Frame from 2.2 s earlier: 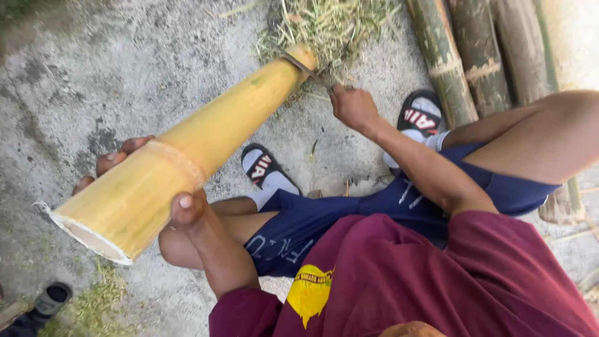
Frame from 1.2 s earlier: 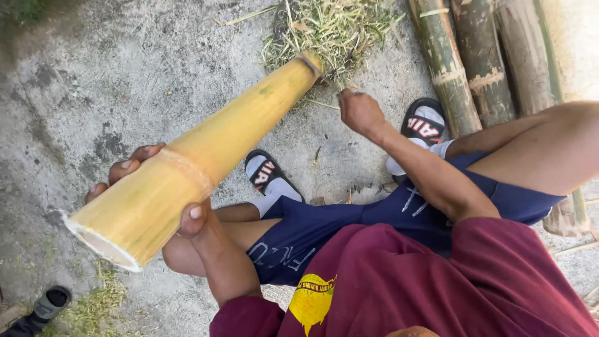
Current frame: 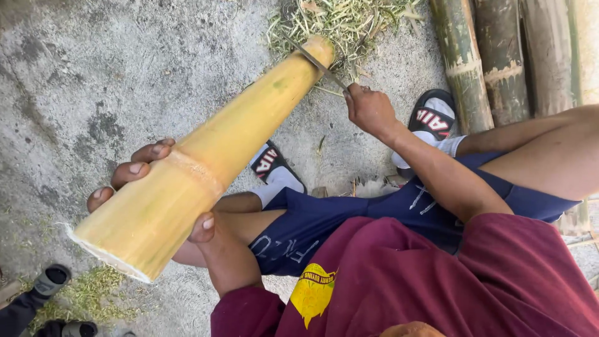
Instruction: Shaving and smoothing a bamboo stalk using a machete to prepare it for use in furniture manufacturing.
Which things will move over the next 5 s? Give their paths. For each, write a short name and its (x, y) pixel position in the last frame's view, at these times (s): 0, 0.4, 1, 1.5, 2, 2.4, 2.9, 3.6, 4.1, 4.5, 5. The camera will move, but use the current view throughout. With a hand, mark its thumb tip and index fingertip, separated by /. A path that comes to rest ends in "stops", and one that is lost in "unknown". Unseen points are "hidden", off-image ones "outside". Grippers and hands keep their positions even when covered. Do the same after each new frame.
peeled yellow bamboo section: (215, 150) (212, 149) (201, 150) (189, 153) (184, 157) (184, 157) (185, 148) (189, 157) stops
wooden-handled machete: (326, 72) (346, 65) (340, 64) (330, 61) (341, 58) (332, 59) (322, 51) (331, 55) (341, 48) stops
left hand: (213, 209)/(99, 198) (207, 214)/(99, 202) (204, 208)/(93, 191) (192, 206)/(105, 175) (188, 210)/(100, 185) (187, 210)/(98, 182) (186, 207)/(94, 179) (195, 217)/(107, 191) (191, 212)/(102, 184) (189, 217)/(90, 195) (191, 209)/(91, 183)
right hand: (347, 96)/(355, 95) (358, 89)/(364, 93) (353, 85)/(361, 89) (347, 88)/(355, 89) (354, 78)/(363, 83) (348, 84)/(357, 85) (344, 75)/(353, 72) (351, 81)/(360, 81) (359, 72)/(364, 74) stops

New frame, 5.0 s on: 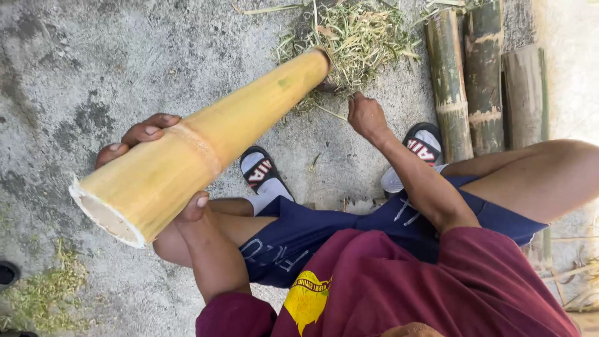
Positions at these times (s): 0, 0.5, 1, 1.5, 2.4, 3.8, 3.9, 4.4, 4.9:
peeled yellow bamboo section: (213, 139) (215, 134) (224, 140) (230, 141) (239, 147) (271, 165) (276, 168) (278, 166) (273, 165)
wooden-handled machete: (340, 77) (347, 76) (333, 78) (342, 76) (346, 81) (361, 86) (365, 78) (351, 79) (355, 79)
left hand: (209, 192)/(112, 149) (211, 189)/(122, 147) (222, 201)/(140, 158) (228, 205)/(148, 162) (242, 220)/(179, 175) (257, 237)/(239, 222) (259, 238)/(246, 224) (246, 245)/(251, 231) (245, 235)/(246, 220)
right hand: (351, 100)/(354, 104) (355, 99)/(360, 104) (345, 102)/(352, 100) (356, 99)/(359, 105) (358, 103)/(364, 107) (372, 107)/(377, 113) (375, 104)/(379, 111) (366, 98)/(375, 101) (370, 100)/(379, 106)

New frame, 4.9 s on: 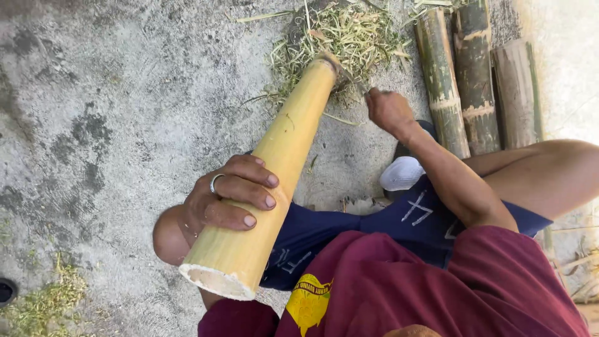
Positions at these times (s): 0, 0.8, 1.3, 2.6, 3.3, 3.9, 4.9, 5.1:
peeled yellow bamboo section: (274, 164) (273, 155) (277, 168) (282, 169) (274, 161) (259, 162) (191, 132) (191, 130)
wooden-handled machete: (350, 77) (342, 74) (342, 83) (350, 83) (349, 80) (362, 74) (346, 88) (347, 88)
left hand: (248, 235)/(248, 220) (203, 219)/(211, 212) (220, 223)/(237, 216) (261, 252)/(263, 239) (249, 221)/(237, 218) (236, 200)/(218, 196) (137, 179)/(61, 143) (138, 172)/(64, 136)
right hand: (365, 97)/(374, 103) (358, 94)/(364, 92) (360, 101)/(367, 100) (361, 100)/(367, 103) (356, 97)/(362, 97) (368, 95)/(368, 105) (341, 99)/(340, 105) (343, 97)/(338, 102)

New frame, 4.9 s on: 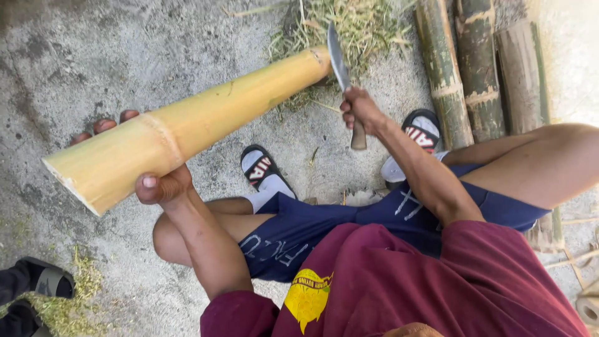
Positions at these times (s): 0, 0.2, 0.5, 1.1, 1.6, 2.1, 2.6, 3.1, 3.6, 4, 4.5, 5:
peeled yellow bamboo section: (192, 126) (192, 124) (190, 121) (214, 124) (212, 123) (170, 134) (170, 144) (206, 124) (297, 102) (396, 63) (341, 40) (308, 79)
wooden-handled machete: (343, 77) (343, 77) (336, 74) (332, 44) (333, 42) (311, 114) stops
left hand: (140, 171)/(72, 139) (142, 165)/(75, 132) (145, 163)/(71, 132) (189, 164)/(115, 131) (187, 157)/(118, 130) (104, 195)/(66, 150) (42, 255)/(29, 195) (88, 231)/(75, 168) (234, 201)/(205, 127) (170, 164)/(129, 141) (368, 106)/(302, 24) outside
right hand: (346, 92)/(345, 98) (348, 90)/(344, 95) (344, 89)/(343, 97) (331, 65)/(336, 62) (333, 50)/(336, 43) (304, 113)/(302, 59) (410, 47)/(386, 29) (438, 54)/(400, 29) (343, 88)/(323, 66) (393, 87)/(400, 53) (326, 151)/(366, 79) (320, 178)/(334, 100)

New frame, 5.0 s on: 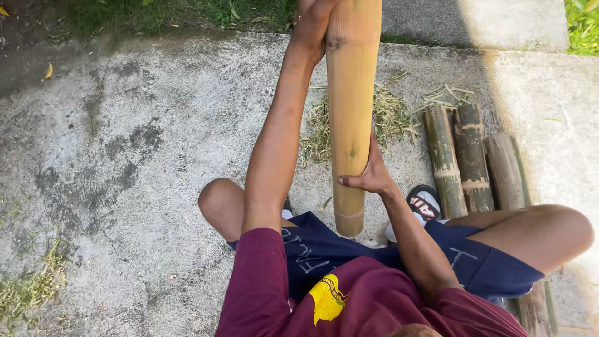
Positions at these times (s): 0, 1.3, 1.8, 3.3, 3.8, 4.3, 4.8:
peeled yellow bamboo section: (352, 94) hidden (235, 268) (267, 290) stops
wooden-handled machete: (364, 87) (364, 87) (364, 87) (364, 87) (364, 87) (365, 123) (364, 126)
green unpeeled bamboo section: (445, 163) (445, 163) (445, 163) hidden (334, 61) (310, 73) (318, 73)
right hand: (339, 180)/(359, 124) (567, 220)/(566, 229) (441, 236)/(440, 243) unknown

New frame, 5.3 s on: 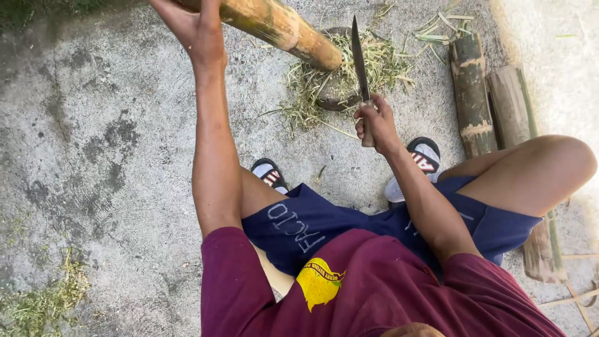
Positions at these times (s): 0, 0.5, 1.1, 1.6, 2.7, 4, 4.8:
wooden-handled machete: (362, 80) (336, 85) (301, 80) (321, 76) (321, 83) (306, 85) (340, 77)
green unpeeled bamboo section: (280, 39) (259, 48) (274, 71) (279, 72) (280, 76) (280, 79) (272, 73)
right hand: (364, 107)/(366, 97) (343, 115)/(345, 103) (330, 108)/(331, 98) (334, 99)/(336, 91) (341, 106)/(342, 105) (335, 110)/(337, 110) (351, 104)/(356, 106)

